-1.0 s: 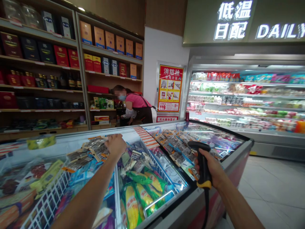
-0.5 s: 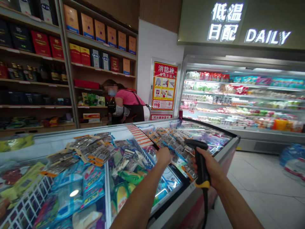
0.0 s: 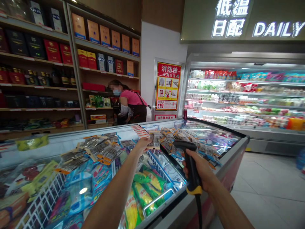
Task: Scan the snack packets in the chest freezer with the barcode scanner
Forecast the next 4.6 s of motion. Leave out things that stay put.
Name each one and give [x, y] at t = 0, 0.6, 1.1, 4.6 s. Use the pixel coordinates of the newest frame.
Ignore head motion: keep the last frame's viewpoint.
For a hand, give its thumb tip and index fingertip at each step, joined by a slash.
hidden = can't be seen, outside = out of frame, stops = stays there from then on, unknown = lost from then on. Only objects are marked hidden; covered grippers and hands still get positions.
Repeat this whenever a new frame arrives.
black and yellow barcode scanner: [191, 167] [179, 172] [192, 164] [199, 164]
clear snack packet with orange trim: [153, 140] [150, 138] [136, 144] hidden
left hand: [153, 141]/[153, 141] [148, 141]/[149, 140] [132, 144]/[131, 144] [112, 139]/[109, 138]
right hand: [186, 150]/[183, 155] [174, 154]/[172, 161] [187, 150]/[185, 155] [194, 151]/[192, 156]

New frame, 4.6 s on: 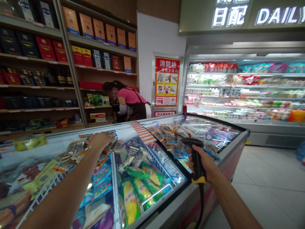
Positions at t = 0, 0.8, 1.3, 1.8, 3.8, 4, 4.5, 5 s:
black and yellow barcode scanner: [197, 160] [197, 162] [183, 165] [181, 165] [182, 172] [179, 170] [174, 163] [175, 164]
right hand: [192, 146]/[190, 152] [192, 147]/[190, 153] [178, 148]/[175, 154] [176, 149]/[174, 155] [175, 153]/[172, 159] [173, 151]/[171, 157] [169, 146]/[166, 154] [171, 146]/[168, 153]

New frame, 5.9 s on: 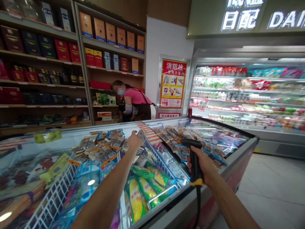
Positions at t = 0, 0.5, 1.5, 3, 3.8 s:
black and yellow barcode scanner: [195, 162] [206, 161] [189, 171] [194, 161] [209, 162]
clear snack packet with orange trim: [141, 136] [129, 143] [128, 145] [128, 145] hidden
clear snack packet with blue trim: hidden hidden [155, 138] [146, 135] [129, 145]
left hand: [138, 135]/[138, 133] [139, 139]/[138, 134] [152, 139]/[147, 134] [143, 136]/[138, 130] [150, 137]/[149, 132]
right hand: [190, 146]/[189, 152] [202, 148]/[201, 153] [183, 153]/[180, 159] [187, 148]/[186, 153] [202, 149]/[202, 154]

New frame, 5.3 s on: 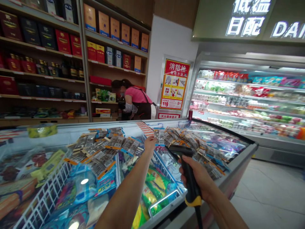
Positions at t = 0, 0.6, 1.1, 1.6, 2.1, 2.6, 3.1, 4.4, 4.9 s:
black and yellow barcode scanner: [188, 174] [185, 176] [186, 172] [186, 172] [198, 170] [196, 170] [197, 168] [201, 168] [199, 170]
clear snack packet with blue trim: [159, 137] [158, 137] [158, 137] [157, 137] [155, 143] [158, 144] hidden [147, 144] [150, 140]
right hand: [182, 156]/[180, 162] [179, 156]/[177, 163] [180, 154]/[178, 161] [181, 153]/[177, 159] [192, 150]/[190, 156] [192, 150]/[188, 156] [193, 149]/[191, 155] [194, 152]/[193, 158] [190, 151]/[187, 157]

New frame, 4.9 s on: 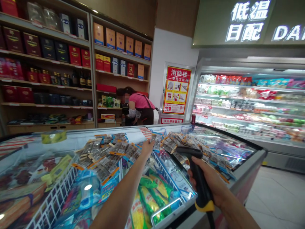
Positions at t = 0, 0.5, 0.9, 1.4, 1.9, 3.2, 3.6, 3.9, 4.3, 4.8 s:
black and yellow barcode scanner: [199, 177] [187, 180] [188, 178] [188, 176] [204, 170] [204, 169] [201, 171] [193, 171] [180, 172] [180, 172]
clear snack packet with blue trim: [152, 146] [155, 142] [155, 142] [155, 141] [134, 146] hidden hidden hidden hidden hidden
clear snack packet with orange trim: hidden hidden hidden hidden hidden [176, 150] [170, 159] [158, 144] [152, 141] [151, 141]
right hand: [190, 158]/[187, 163] [180, 161]/[177, 168] [182, 158]/[178, 164] [182, 155]/[179, 163] [198, 154]/[198, 160] [198, 154]/[198, 160] [195, 155]/[195, 161] [188, 155]/[187, 161] [175, 154]/[173, 161] [176, 154]/[173, 160]

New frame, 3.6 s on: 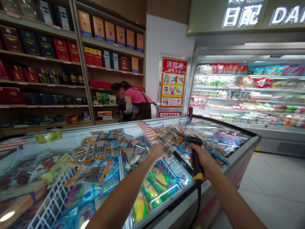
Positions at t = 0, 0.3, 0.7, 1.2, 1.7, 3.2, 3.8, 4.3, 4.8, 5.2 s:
black and yellow barcode scanner: [196, 158] [189, 159] [176, 161] [175, 161] [192, 156] [185, 160] [181, 159] [180, 157] [195, 155] [199, 156]
clear snack packet with orange trim: [168, 150] [155, 137] [149, 134] [149, 134] [128, 133] hidden hidden hidden hidden hidden
clear snack packet with orange trim: hidden hidden hidden hidden hidden hidden [156, 133] [156, 134] [130, 140] [131, 140]
left hand: [167, 156]/[164, 150] [154, 139]/[154, 137] [149, 137]/[148, 136] [148, 137]/[148, 136] [129, 135]/[126, 131] unknown
right hand: [190, 144]/[191, 150] [184, 145]/[182, 150] [171, 145]/[169, 151] [171, 145]/[169, 150] [188, 142]/[187, 148] [180, 145]/[178, 151] [176, 144]/[174, 150] [174, 143]/[173, 148] [189, 142]/[189, 147] [194, 143]/[193, 148]

